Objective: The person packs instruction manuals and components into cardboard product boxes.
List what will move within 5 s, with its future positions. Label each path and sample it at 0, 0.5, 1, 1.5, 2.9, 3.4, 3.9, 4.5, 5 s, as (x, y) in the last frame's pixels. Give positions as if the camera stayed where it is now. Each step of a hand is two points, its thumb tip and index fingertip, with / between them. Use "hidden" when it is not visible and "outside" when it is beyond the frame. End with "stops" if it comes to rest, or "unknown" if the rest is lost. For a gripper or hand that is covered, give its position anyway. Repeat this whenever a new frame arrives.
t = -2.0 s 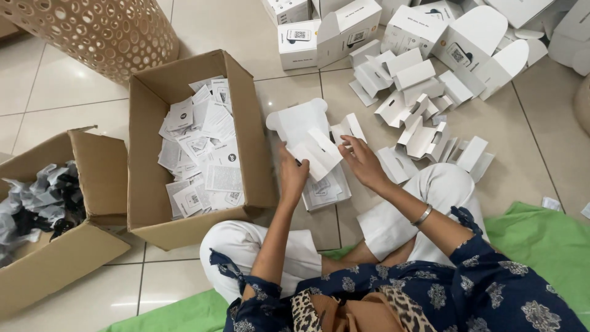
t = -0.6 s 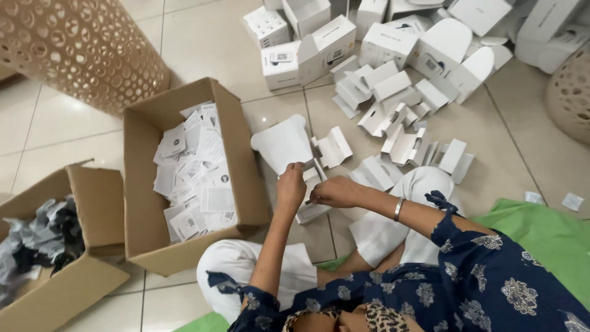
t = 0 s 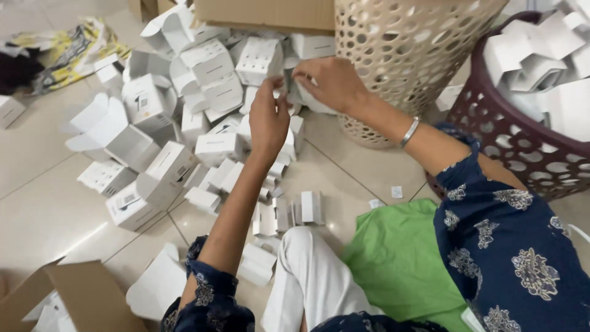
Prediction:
white product box with QR code: (161, 290) (161, 290) (161, 290) (161, 290) (161, 290) (161, 290) (183, 315) (176, 318) (188, 317)
white cardboard insert with hole: hidden hidden hidden (208, 288) (191, 308) (188, 310) (180, 311) (186, 311) (186, 311)
left hand: (282, 95)/(280, 81) (364, 33)/(362, 15) (236, 72)/(228, 55) (189, 270)/(179, 256) (175, 301)/(176, 300) (183, 304)/(184, 300) (178, 301)/(173, 297) (176, 316)/(158, 300) (183, 309)/(178, 302)

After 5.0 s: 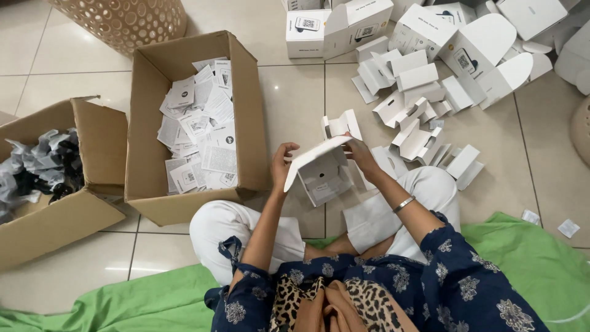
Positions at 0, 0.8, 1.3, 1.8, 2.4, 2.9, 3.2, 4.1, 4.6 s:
white product box with QR code: (321, 172) (317, 164) (312, 166) (311, 148) (309, 146) (310, 142) (300, 142) outside hidden
white product box with QR code: (306, 33) (306, 33) (306, 33) (306, 33) (306, 33) (306, 33) (306, 33) (321, 8) (308, 52)
left hand: (296, 159)/(296, 150) (298, 149)/(295, 136) (297, 154)/(293, 152) (282, 122)/(292, 124) (286, 126)/(289, 120) (298, 135)/(288, 117) (246, 118)/(235, 87) (229, 109)/(211, 77) (225, 109)/(208, 78)
right hand: (348, 136)/(334, 140) (341, 136)/(328, 137) (329, 154)/(327, 152) (321, 119)/(318, 123) (318, 124)/(313, 117) (315, 144)/(317, 119) (305, 162)/(297, 127) (282, 31)/outside (292, 85)/(293, 55)

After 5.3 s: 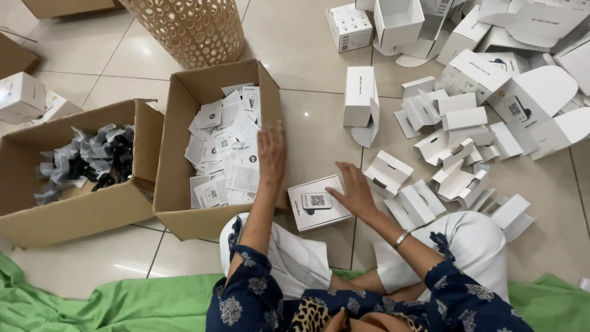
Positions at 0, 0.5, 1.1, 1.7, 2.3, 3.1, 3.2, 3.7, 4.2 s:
white product box with QR code: (319, 202) (323, 202) (329, 184) (353, 178) (326, 172) (336, 170) (337, 172) (336, 169) (333, 165)
left hand: (276, 149)/(276, 123) (322, 230)/(331, 177) (322, 207)/(347, 166) (336, 173)/(322, 166) (314, 169)/(309, 176) (314, 176)/(319, 181) (317, 177)/(323, 183) (309, 167)/(317, 171) (316, 161)/(331, 163)
right hand: (325, 193)/(332, 167) (341, 184)/(340, 188) (354, 181)/(358, 172) (370, 162)/(365, 166) (325, 178)/(338, 149) (336, 180)/(333, 151) (338, 181)/(332, 154) (347, 172)/(338, 169) (342, 178)/(349, 159)

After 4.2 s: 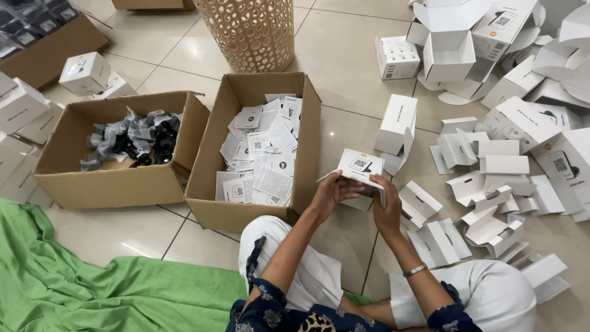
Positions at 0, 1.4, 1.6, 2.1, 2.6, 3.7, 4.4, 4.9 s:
white product box with QR code: (358, 178) (353, 193) (350, 188) (350, 187) (351, 204) (350, 203) (369, 196) (373, 196)
left hand: (340, 173)/(354, 178) (366, 233)/(354, 220) (361, 221)/(352, 214) (355, 221)/(348, 215) (336, 201)/(330, 177) (351, 190)/(328, 160) (338, 177)/(345, 170) (341, 178)/(352, 173)
right hand: (363, 193)/(373, 177) (385, 155)/(388, 146) (350, 196)/(345, 184) (350, 203)/(345, 184) (355, 213)/(373, 184) (376, 173)/(372, 160) (395, 168)/(383, 164) (407, 172)/(386, 169)

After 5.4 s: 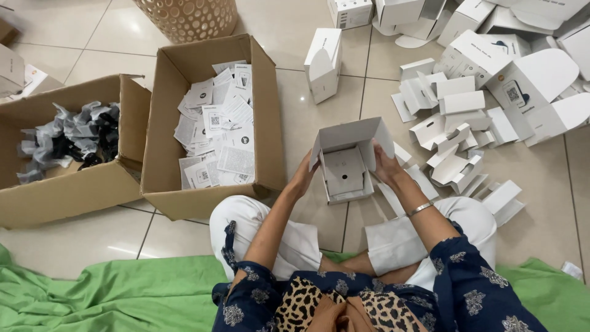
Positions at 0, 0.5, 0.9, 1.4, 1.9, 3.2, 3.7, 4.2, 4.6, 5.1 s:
white product box with QR code: (347, 166) (350, 181) (347, 180) (339, 169) (344, 150) (351, 113) (363, 149) (375, 165) (357, 187) (328, 104)
white product box with QR code: (324, 64) (324, 64) (324, 64) (324, 64) (324, 64) (318, 75) (329, 146) (327, 169) (326, 129) outside
left hand: (317, 150)/(326, 144) (333, 174)/(328, 153) (337, 177)/(317, 168) (327, 164)/(316, 161) (326, 137)/(315, 130) (314, 113)/(292, 96) (344, 160)/(309, 141) (336, 164)/(302, 136) (316, 139)/(281, 111) (302, 130)/(266, 105)
right hand: (373, 137)/(364, 137) (354, 164)/(349, 145) (348, 160)/(354, 142) (348, 201)/(339, 150) (346, 183)/(335, 134) (340, 144)/(341, 97) (365, 184)/(353, 136) (375, 197)/(366, 157) (359, 221)/(340, 196) (338, 139)/(319, 139)

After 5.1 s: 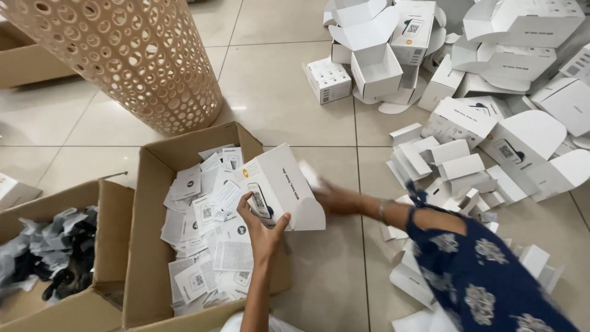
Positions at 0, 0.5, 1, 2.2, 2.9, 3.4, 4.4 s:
white product box with QR code: (278, 189) (298, 176) (300, 161) (303, 190) (329, 278) (324, 257) (320, 254)
white product box with printed icons: (328, 80) (328, 80) (324, 71) (338, 147) (358, 210) (370, 225) (370, 225)
left hand: (291, 215)/(252, 192) (322, 192)/(290, 158) (322, 179)/(292, 144) (325, 200)/(292, 168) (318, 287)/(300, 234) (321, 258)/(309, 267) (289, 244)/(295, 238)
right hand: (326, 211)/(307, 213) (323, 132)/(320, 114) (308, 101)/(316, 79) (336, 178)/(333, 161) (357, 233)/(360, 213) (328, 262)/(352, 239) (334, 229)/(337, 216)

